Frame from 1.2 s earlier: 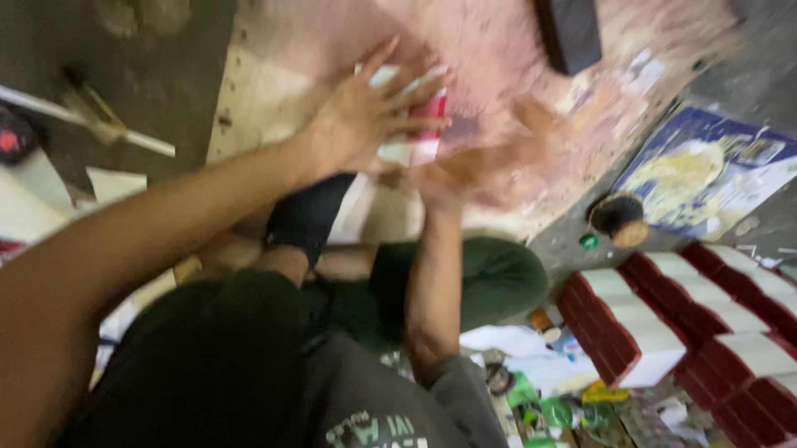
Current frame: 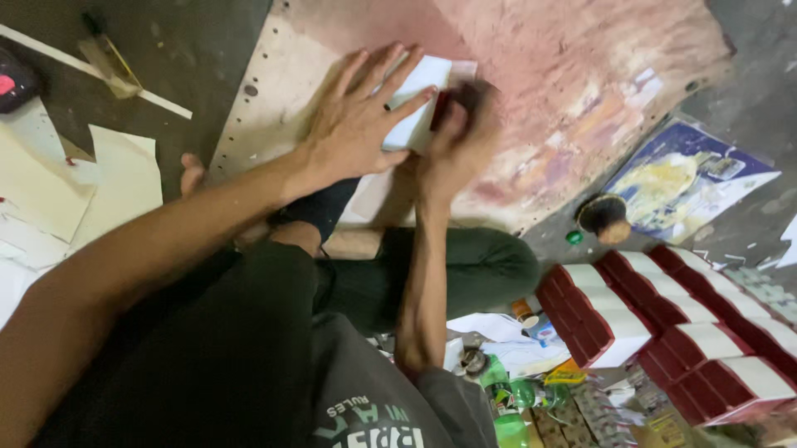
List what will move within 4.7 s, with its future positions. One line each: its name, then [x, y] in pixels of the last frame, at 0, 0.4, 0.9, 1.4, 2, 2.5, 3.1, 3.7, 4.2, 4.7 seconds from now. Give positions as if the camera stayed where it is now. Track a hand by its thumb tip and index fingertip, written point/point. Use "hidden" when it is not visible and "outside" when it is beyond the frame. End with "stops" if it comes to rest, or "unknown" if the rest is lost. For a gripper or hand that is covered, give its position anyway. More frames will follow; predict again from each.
dark rectangular block: [463, 105] [447, 97] [495, 86] [528, 52] [547, 52] stops
stack of white and red card box blanks: [416, 105] [415, 102] [420, 105] [425, 106] [394, 127] [448, 116] [374, 139] [376, 135] [438, 112] [412, 89]
left hand: [406, 156]/[434, 88] [405, 156]/[422, 63] [410, 160]/[408, 48] [411, 146]/[422, 83] [386, 136]/[401, 112] [408, 120]/[432, 96] [343, 159]/[376, 120] [323, 147]/[360, 131] [394, 128]/[419, 108] [415, 132]/[404, 106]
right hand: [470, 112]/[507, 95] [455, 106]/[491, 79] [483, 94]/[519, 69] [485, 86]/[523, 61] [402, 145]/[419, 111] [439, 128]/[501, 115] [407, 152]/[433, 129] [381, 185]/[446, 119] [448, 137]/[459, 138] [403, 130]/[412, 123]

